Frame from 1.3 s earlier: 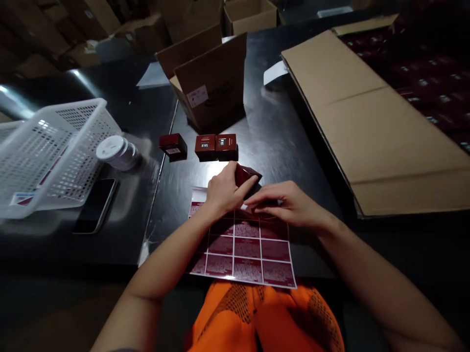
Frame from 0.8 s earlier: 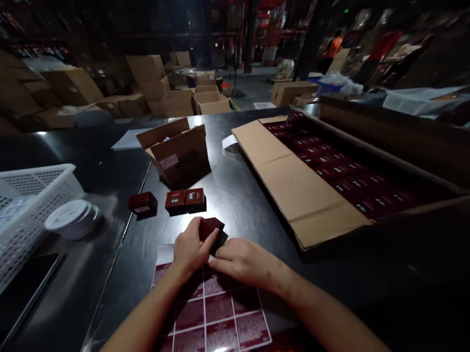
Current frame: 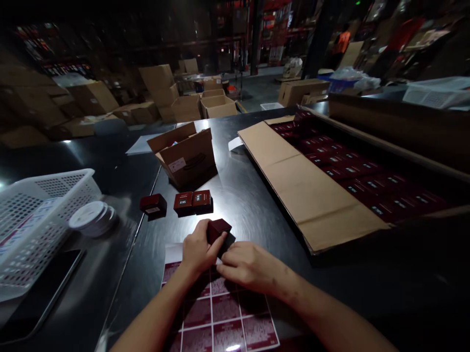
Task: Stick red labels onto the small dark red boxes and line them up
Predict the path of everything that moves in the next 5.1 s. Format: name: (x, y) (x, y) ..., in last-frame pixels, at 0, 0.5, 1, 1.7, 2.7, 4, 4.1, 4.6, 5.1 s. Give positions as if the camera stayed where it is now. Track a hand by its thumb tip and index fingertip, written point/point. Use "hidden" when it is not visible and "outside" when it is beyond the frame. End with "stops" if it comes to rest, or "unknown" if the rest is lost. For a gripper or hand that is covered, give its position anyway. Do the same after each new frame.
sheet of red labels: (220, 303) (219, 303) (215, 293) stops
small dark red box: (219, 231) (210, 227) (199, 247) (197, 261) (225, 247) stops
red label: hidden hidden (247, 225) (229, 222) (236, 237) (223, 246) stops
left hand: (221, 231)/(213, 227) (211, 224)/(204, 219) (182, 241)/(203, 223) (180, 250)/(208, 246) (223, 255)/(223, 229) (221, 248)/(218, 238) stops
right hand: (222, 267)/(225, 269) (225, 285)/(223, 288) (249, 224)/(250, 215) (234, 221)/(233, 219) (229, 253)/(233, 223) (227, 240)/(232, 243) (227, 241)/(231, 243) (227, 240)/(232, 243) (229, 237)/(243, 238)

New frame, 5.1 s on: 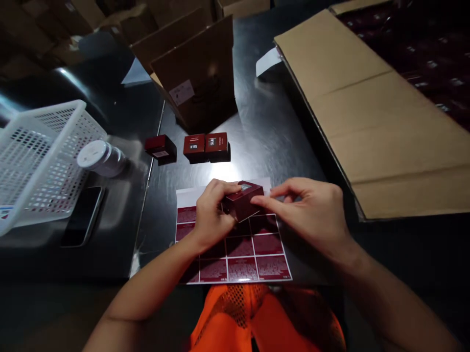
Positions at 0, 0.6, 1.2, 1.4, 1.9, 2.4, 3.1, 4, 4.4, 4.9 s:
sheet of red labels: (231, 239) (231, 239) (228, 234) (230, 233) (231, 236) (232, 234) (215, 224) (238, 198) (266, 217) (274, 223)
small dark red box: (243, 200) (245, 194) (208, 121) (159, 121) (187, 140) (173, 143) (178, 145) stops
left hand: (243, 202)/(240, 192) (255, 209)/(238, 174) (259, 212)/(248, 194) (260, 210)/(248, 196) (261, 207)/(250, 185) (257, 209)/(249, 198) (232, 187)/(232, 174) (199, 165)/(186, 150) (224, 176)/(205, 153) (237, 194)/(226, 162)
right hand: (254, 194)/(272, 195) (256, 203)/(253, 182) (211, 129)/(206, 108) (167, 130)/(165, 111) (190, 144)/(184, 131) (171, 154)/(164, 133) (253, 175)/(249, 160) (274, 168)/(273, 165) (243, 205)/(237, 185) (240, 209)/(242, 179)

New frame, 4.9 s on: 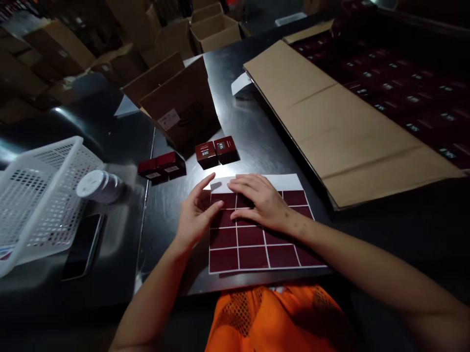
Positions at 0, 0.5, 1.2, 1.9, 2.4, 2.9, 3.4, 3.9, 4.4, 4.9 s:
sheet of red labels: (261, 223) (258, 227) (262, 220) (263, 199) (265, 214) stops
small dark red box: (225, 149) (225, 149) (225, 149) (225, 149) (225, 149) (225, 149) (227, 181) (223, 191) (225, 198) (222, 200)
red label: (224, 200) (224, 200) (225, 199) (212, 197) (204, 210) (207, 107) (199, 164) (225, 144) (215, 136) (207, 159)
left hand: (225, 202)/(213, 175) (222, 194)/(221, 197) (226, 197)/(224, 195) (217, 188)/(216, 188) (217, 190)/(222, 189) (218, 197)/(218, 192) (227, 202)/(203, 168) (221, 203)/(208, 183) (225, 208)/(204, 177) (231, 213)/(211, 182)
right hand: (230, 215)/(228, 188) (236, 196)/(234, 187) (235, 194)/(234, 190) (226, 188)/(223, 186) (231, 201)/(226, 206) (222, 153)/(221, 117) (237, 191)/(227, 158) (242, 182)/(249, 138) (231, 213)/(240, 146) (233, 200)/(244, 151)

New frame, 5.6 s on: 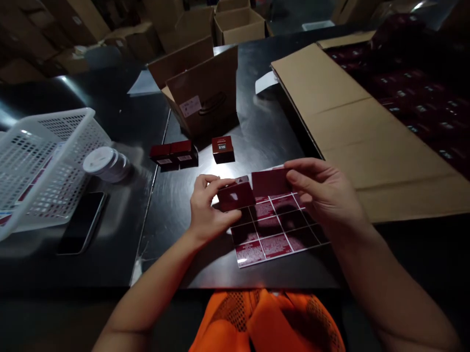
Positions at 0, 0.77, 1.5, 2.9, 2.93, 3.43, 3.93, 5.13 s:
sheet of red labels: (275, 218) (275, 218) (275, 218) (254, 212) (254, 212) (256, 215) (249, 197) (249, 197)
small dark red box: (236, 194) (242, 200) (243, 200) (220, 167) (217, 166) (211, 167) (242, 190) (252, 206)
red label: (271, 182) (244, 202) (244, 201) hidden hidden hidden hidden hidden
red label: hidden hidden hidden (239, 191) (238, 191) (240, 205) (273, 134) (254, 207)
left hand: (231, 204)/(233, 181) (242, 209)/(241, 186) (242, 210)/(241, 187) (225, 176)/(208, 164) (224, 176)/(207, 164) (215, 170)/(204, 168) unknown
right hand: (282, 173)/(286, 166) (252, 194)/(254, 187) (251, 194)/(254, 187) (244, 198)/(240, 184) (244, 197)/(241, 183) (248, 201)/(247, 202) (251, 204)/(276, 145) (259, 197)/(260, 197)

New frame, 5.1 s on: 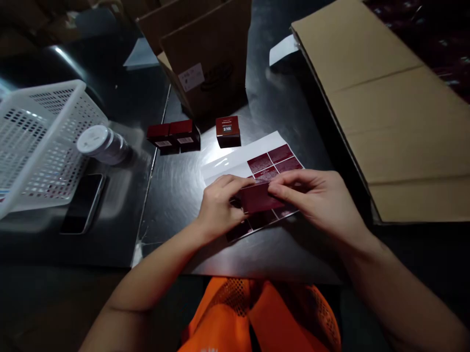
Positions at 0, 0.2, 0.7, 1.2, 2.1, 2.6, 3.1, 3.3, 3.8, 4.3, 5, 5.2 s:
sheet of red labels: (253, 183) (253, 183) (253, 183) (253, 183) (253, 183) (253, 183) (253, 183) (254, 191) (253, 201) (251, 201) stops
small dark red box: (258, 197) (258, 197) (258, 197) (257, 198) (270, 129) (207, 122) (206, 130) stops
small dark red box: (228, 130) (228, 130) (228, 130) (228, 130) (228, 130) (228, 130) (228, 130) (228, 130) (228, 130) (228, 130) (228, 130) (250, 121)
red label: (259, 163) (259, 163) (259, 163) (259, 163) (259, 163) (259, 163) (259, 163) (259, 163) (259, 163) (255, 174) (286, 60) (265, 65)
left hand: (258, 200)/(258, 185) (255, 199)/(258, 185) (255, 199)/(258, 185) (257, 201)/(258, 185) (262, 206)/(252, 170) (264, 207)/(253, 176) (263, 207)/(253, 178) (262, 207)/(253, 177) (235, 200)/(237, 164) (241, 191)/(236, 168) stops
right hand: (268, 187)/(269, 188) (265, 187)/(268, 189) (264, 187)/(266, 188) (262, 188)/(265, 186) (275, 134)/(270, 113) (211, 131)/(208, 113) (208, 133)/(203, 114) (219, 123)/(222, 91) (265, 177)/(259, 161) (261, 179)/(257, 168) (259, 144)/(276, 85) (256, 139)/(265, 82)

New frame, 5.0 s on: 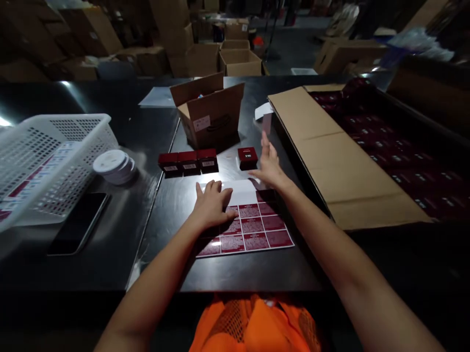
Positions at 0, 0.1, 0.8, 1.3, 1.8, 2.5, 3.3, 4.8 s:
small dark red box: (248, 157) (247, 157) (249, 210) (246, 207) (255, 205) (255, 205) (254, 205) (230, 181)
red label: (267, 123) (253, 123) (256, 164) (267, 161) (273, 160) (264, 202) (263, 203) hidden
left hand: (236, 214)/(232, 192) (236, 214)/(231, 191) (254, 221)/(250, 190) (240, 212)/(247, 187) (251, 213)/(246, 192) (240, 208)/(245, 194) (242, 209)/(246, 195) (231, 188)/(218, 179)
right hand: (250, 173)/(261, 135) (247, 169)/(253, 132) (261, 218)/(258, 172) (254, 220)/(266, 170) (271, 200)/(275, 168) (269, 195)/(270, 197) (265, 196)/(267, 198) (258, 204)/(259, 190)

